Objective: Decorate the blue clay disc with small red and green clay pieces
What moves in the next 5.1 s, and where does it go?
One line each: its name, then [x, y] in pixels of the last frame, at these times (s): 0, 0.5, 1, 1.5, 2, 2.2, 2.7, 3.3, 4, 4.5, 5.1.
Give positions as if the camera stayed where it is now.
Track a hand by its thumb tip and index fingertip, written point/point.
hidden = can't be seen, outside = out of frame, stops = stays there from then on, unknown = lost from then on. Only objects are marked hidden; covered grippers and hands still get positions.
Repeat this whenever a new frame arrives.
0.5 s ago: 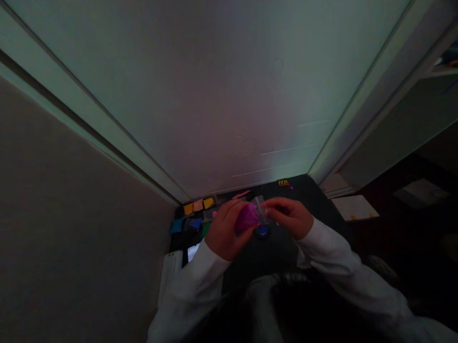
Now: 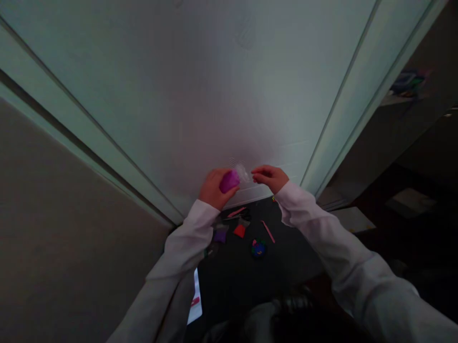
clear bag of magenta clay: [233, 179] [235, 157] [250, 214] [259, 233] [259, 239] [258, 239] [253, 235] [250, 229] [249, 218] [249, 220] [246, 221]
left hand: [238, 189]/[232, 172] [242, 166]/[233, 148] [252, 225]/[251, 202] [257, 246]/[260, 229] [257, 251]/[264, 238] [255, 249]/[263, 238] [253, 246]/[258, 234] [252, 237]/[253, 226] [252, 222]/[251, 211] [241, 212]/[241, 205] [204, 207]/[213, 202]
right hand: [253, 177]/[252, 174] [263, 148]/[261, 148] [271, 212]/[263, 209] [271, 234]/[261, 230] [269, 243]/[260, 232] [268, 244]/[260, 238] [266, 239]/[257, 228] [260, 231]/[254, 224] [261, 221]/[256, 214] [262, 222]/[257, 215] [262, 224]/[256, 218]

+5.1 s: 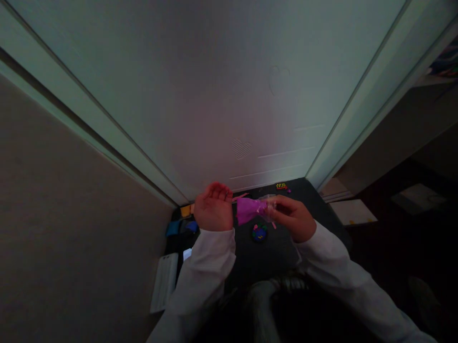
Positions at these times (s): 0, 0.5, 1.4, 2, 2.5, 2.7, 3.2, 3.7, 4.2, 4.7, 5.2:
clear bag of magenta clay: [251, 209] [253, 208] [280, 184] [286, 182] [279, 186] [276, 185] [270, 191] [250, 208] [248, 210] [249, 213] [250, 215]
left hand: [207, 191]/[217, 187] [222, 190]/[225, 180] [233, 196]/[235, 190] [192, 193]/[199, 189] [195, 193]/[203, 188] [198, 192]/[205, 187] [212, 191]/[219, 187] [253, 205]/[253, 204] [257, 210]/[252, 207] [257, 213]/[253, 210] [258, 215]/[255, 214]
right hand: [268, 213]/[262, 205] [269, 212]/[263, 204] [289, 191]/[289, 185] [292, 189]/[293, 182] [288, 191]/[287, 186] [287, 193]/[287, 188] [281, 198]/[280, 191] [265, 215]/[260, 202] [261, 220]/[258, 211] [262, 221]/[263, 220] [262, 225]/[262, 225]

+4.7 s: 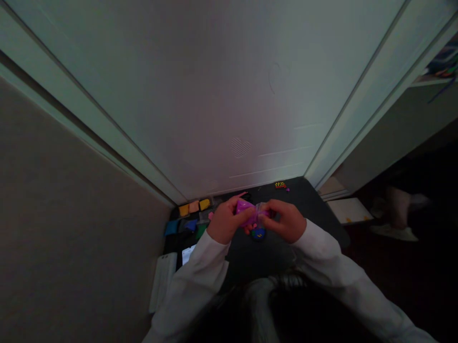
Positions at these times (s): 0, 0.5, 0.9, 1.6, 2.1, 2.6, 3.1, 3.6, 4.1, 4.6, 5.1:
clear bag of magenta clay: [248, 211] [249, 212] [249, 218] [241, 216] [241, 218] [236, 216] [229, 217] stops
small piece of magenta clay: hidden hidden [276, 217] [281, 210] [273, 219] [278, 219] [272, 206] [275, 207] [290, 209] [291, 207] [284, 200]
left hand: [256, 210]/[252, 207] [257, 212]/[254, 211] [254, 216]/[251, 216] [242, 213]/[239, 213] [244, 216]/[242, 215] [238, 212]/[236, 213] [231, 213]/[228, 214] stops
right hand: [261, 218]/[262, 217] [261, 222]/[261, 222] [271, 221]/[272, 225] [274, 212]/[275, 207] [259, 223]/[256, 218] [276, 208]/[277, 215] [277, 209]/[271, 201] [279, 206]/[276, 208] [289, 205]/[296, 208] [291, 198]/[297, 205] [287, 200]/[285, 195]

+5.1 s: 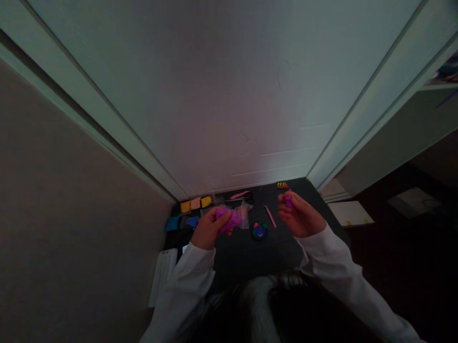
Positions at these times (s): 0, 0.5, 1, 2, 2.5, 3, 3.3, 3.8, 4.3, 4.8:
clear bag of magenta clay: [231, 218] [234, 215] [245, 222] [246, 224] [244, 228] [242, 239] [235, 241] [215, 235] [202, 207] [203, 207]
left hand: [231, 214]/[229, 214] [234, 215]/[233, 209] [245, 221]/[247, 216] [244, 224]/[244, 220] [240, 224]/[241, 220] [240, 231]/[242, 234] [231, 229]/[232, 232] [212, 219]/[211, 223] [207, 195]/[198, 187] [203, 181]/[208, 175]
right hand: [291, 200]/[289, 195] [283, 202]/[284, 210] [259, 214]/[258, 216] [261, 222]/[262, 226] [257, 226]/[258, 231] [246, 236]/[246, 238] [245, 234]/[246, 237] [261, 217]/[263, 226] [254, 220]/[255, 223] [274, 193]/[269, 206]

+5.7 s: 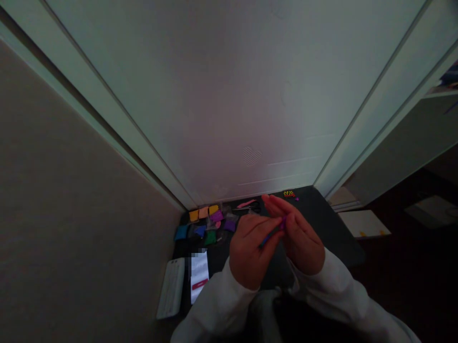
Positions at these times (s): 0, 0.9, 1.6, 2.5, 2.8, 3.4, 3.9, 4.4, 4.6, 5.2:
small piece of magenta clay: [283, 223] [274, 227] [278, 225] [273, 230] [271, 233] [266, 239] [272, 244] [278, 237] [278, 239] [275, 235]
left hand: [280, 235]/[283, 221] [270, 230]/[275, 223] [273, 233]/[278, 223] [273, 238]/[273, 228] [267, 236]/[268, 234] [266, 245]/[269, 235] [269, 243]/[272, 241] [269, 237]/[270, 234] [266, 235]/[266, 232] [267, 237]/[268, 230]
right hand: [290, 215]/[274, 199] [281, 232]/[280, 229] [286, 230]/[280, 226] [279, 233]/[279, 231] [281, 235]/[278, 231] [277, 243]/[275, 242] [282, 247]/[279, 242] [290, 244]/[289, 244] [292, 247]/[290, 246] [284, 240]/[283, 241]

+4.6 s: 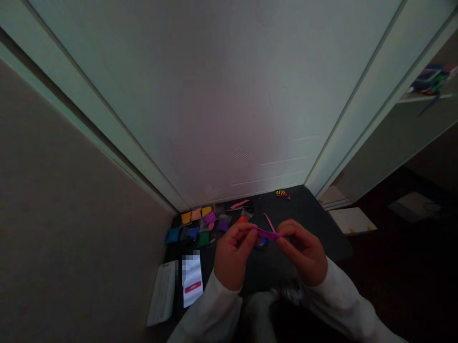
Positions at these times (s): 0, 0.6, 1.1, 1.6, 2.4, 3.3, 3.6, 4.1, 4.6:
small piece of magenta clay: [268, 234] [265, 231] [264, 229] [265, 230] [270, 233] [297, 211] [303, 209] [300, 210] [279, 221]
left hand: [256, 231]/[256, 228] [258, 233]/[259, 227] [259, 235]/[260, 229] [261, 236]/[261, 232] [263, 234]/[264, 231] [291, 214]/[290, 214] [298, 209]/[297, 207] [302, 216]/[299, 209] [275, 222]/[275, 221]
right hand: [280, 241]/[279, 240] [274, 236]/[272, 236] [270, 234]/[266, 227] [269, 235]/[267, 234] [278, 236]/[275, 237] [309, 210]/[305, 212] [310, 211]/[305, 210] [305, 211]/[306, 210] [284, 227]/[280, 218]

